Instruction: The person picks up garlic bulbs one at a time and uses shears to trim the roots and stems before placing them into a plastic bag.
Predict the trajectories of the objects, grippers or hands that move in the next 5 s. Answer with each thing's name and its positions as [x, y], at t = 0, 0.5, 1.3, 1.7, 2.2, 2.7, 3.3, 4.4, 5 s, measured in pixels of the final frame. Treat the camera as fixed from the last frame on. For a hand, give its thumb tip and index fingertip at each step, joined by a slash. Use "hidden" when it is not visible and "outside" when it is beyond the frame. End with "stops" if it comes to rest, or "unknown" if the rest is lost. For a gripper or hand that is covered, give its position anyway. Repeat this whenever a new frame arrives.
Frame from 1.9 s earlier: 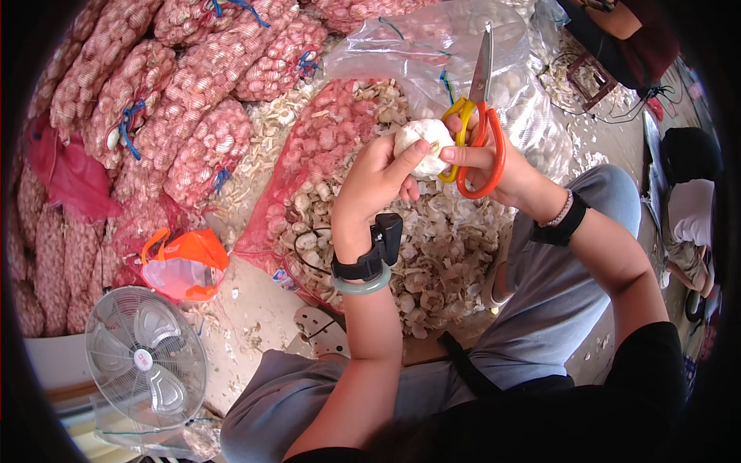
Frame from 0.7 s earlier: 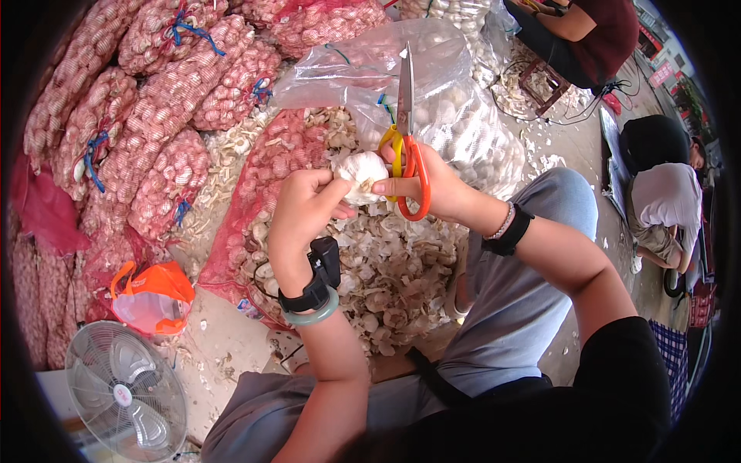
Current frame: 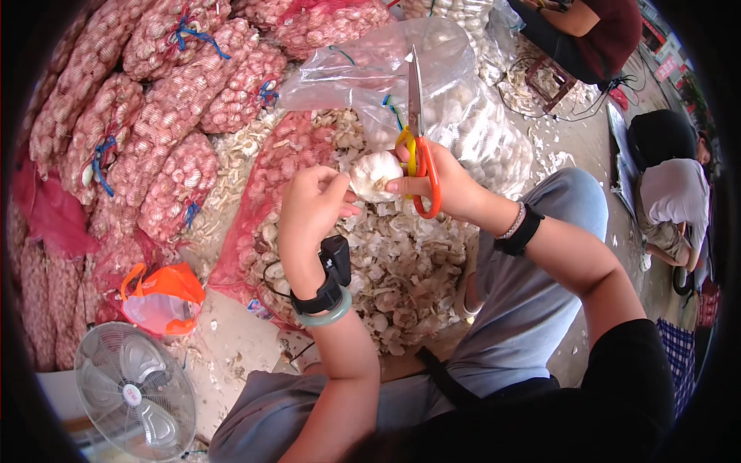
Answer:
white garlic bulb: [375, 176] [376, 178] [372, 184] [369, 180] [374, 180] [379, 176] [385, 176] [340, 210] [340, 228]
scissors with orange and yellow handles: [417, 141] [413, 144] [411, 141] [412, 138] [408, 140] [409, 139] [410, 142] [358, 175] [340, 189]
left hand: [350, 177]/[349, 194] [353, 186]/[349, 194] [345, 176]/[341, 151] [363, 191]/[357, 157] [373, 186]/[355, 158] [372, 180]/[361, 169] [366, 171]/[360, 169] [283, 242]/[279, 241] [323, 249]/[314, 244]
right hand: [386, 191]/[407, 166] [384, 194]/[403, 167] [383, 193]/[400, 167] [379, 180]/[396, 159] [382, 187]/[403, 165] [379, 182]/[405, 164] [381, 175]/[410, 163] [347, 206]/[331, 176] [345, 219]/[324, 194]

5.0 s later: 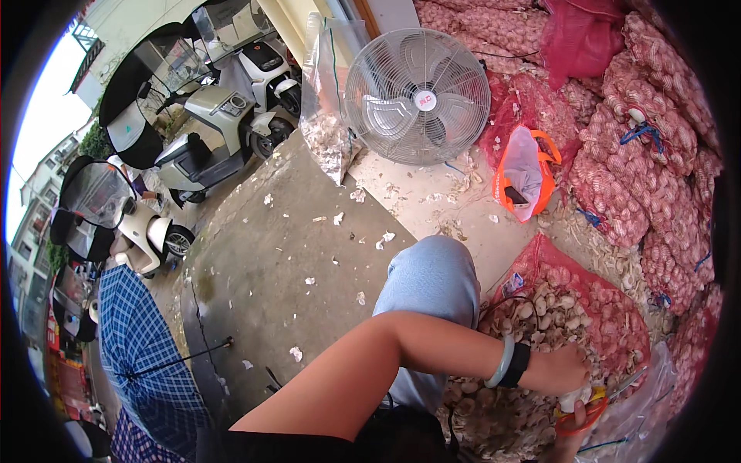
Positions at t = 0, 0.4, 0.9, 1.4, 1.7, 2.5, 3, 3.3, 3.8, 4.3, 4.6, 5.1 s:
white garlic bulb: [574, 397] [581, 400] hidden hidden hidden hidden hidden hidden hidden [563, 415] [573, 403] [571, 412]
scissors with orange and yellow handles: [596, 400] [601, 400] hidden hidden hidden hidden [587, 422] [585, 419] [584, 429] [590, 415] [589, 412] [584, 427]
left hand: [567, 384]/[573, 377] [573, 404]/[583, 392] [592, 396]/[603, 383] [594, 392]/[598, 375] [597, 404]/[593, 387] [568, 421]/[570, 409] [560, 420]/[565, 412] [560, 417]/[565, 413] [566, 422]/[565, 417] [558, 408]/[565, 403] [578, 399]/[586, 396] [569, 405]/[578, 401]
right hand: [580, 406]/[595, 382] [581, 409]/[595, 387] [548, 393]/[568, 367] [547, 393]/[563, 368] [548, 401]/[562, 378] [552, 413]/[560, 395] [558, 426]/[568, 422] [566, 418]/[573, 409] [567, 421]/[570, 417] [573, 408]/[575, 407] [585, 401]/[581, 396] [574, 416]/[578, 416]

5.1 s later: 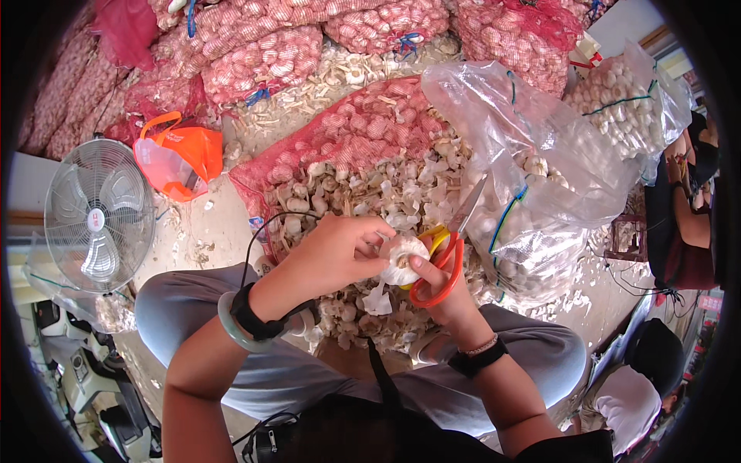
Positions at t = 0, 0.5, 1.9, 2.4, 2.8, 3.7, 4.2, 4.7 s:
white garlic bulb: [403, 259] [416, 268] [400, 279] [400, 289] [408, 272] [406, 262] [402, 266] [403, 278]
scissors with orange and yellow handles: [448, 241] [462, 249] [438, 255] [438, 262] [454, 252] [462, 249] [457, 249] [458, 256]
left hand: [384, 265]/[393, 243] [395, 280]/[404, 261] [376, 285]/[377, 283] [380, 241]/[377, 231] [413, 272]/[402, 261] [391, 259]/[386, 256] [388, 265]/[379, 261] [383, 267]/[382, 264]
right hand: [412, 256]/[425, 243] [422, 274]/[437, 255] [409, 275]/[407, 256] [412, 286]/[401, 264] [423, 270]/[426, 255] [415, 275]/[437, 254] [408, 280]/[435, 257] [413, 288]/[435, 266]

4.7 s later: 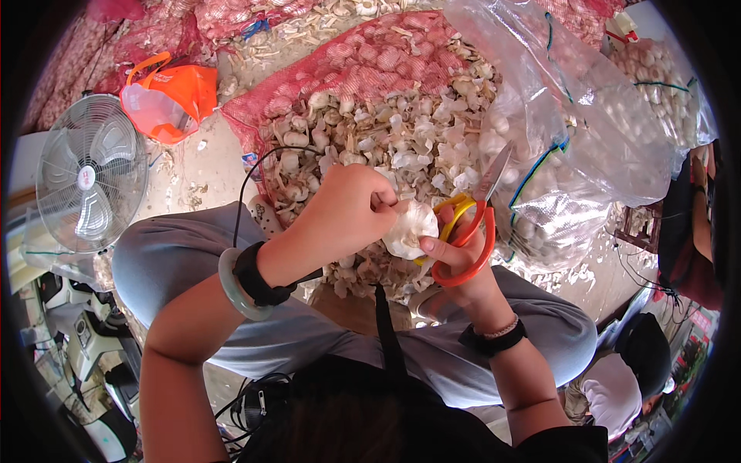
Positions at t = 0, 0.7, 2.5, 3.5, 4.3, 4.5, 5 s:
white garlic bulb: [410, 229] [414, 232] [416, 220] [423, 211] [427, 217] [428, 215] [423, 213]
left hand: [387, 215]/[387, 211] [402, 222]/[384, 225] [375, 190]/[370, 180] [428, 207]/[411, 215] [421, 187]/[427, 212] [417, 183]/[422, 208] [406, 182]/[399, 206]
right hand: [421, 243]/[447, 219] [422, 245]/[450, 220] [433, 233]/[444, 209] [439, 224]/[440, 204] [449, 239]/[421, 203] [449, 241]/[419, 201] [442, 240]/[419, 200]

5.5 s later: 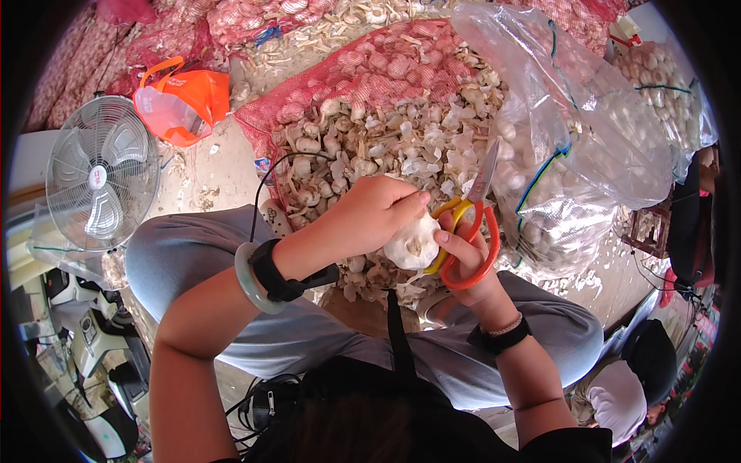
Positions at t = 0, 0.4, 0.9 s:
right hand: [433, 239]/[446, 223] [440, 229]/[448, 223] [446, 226]/[446, 215]

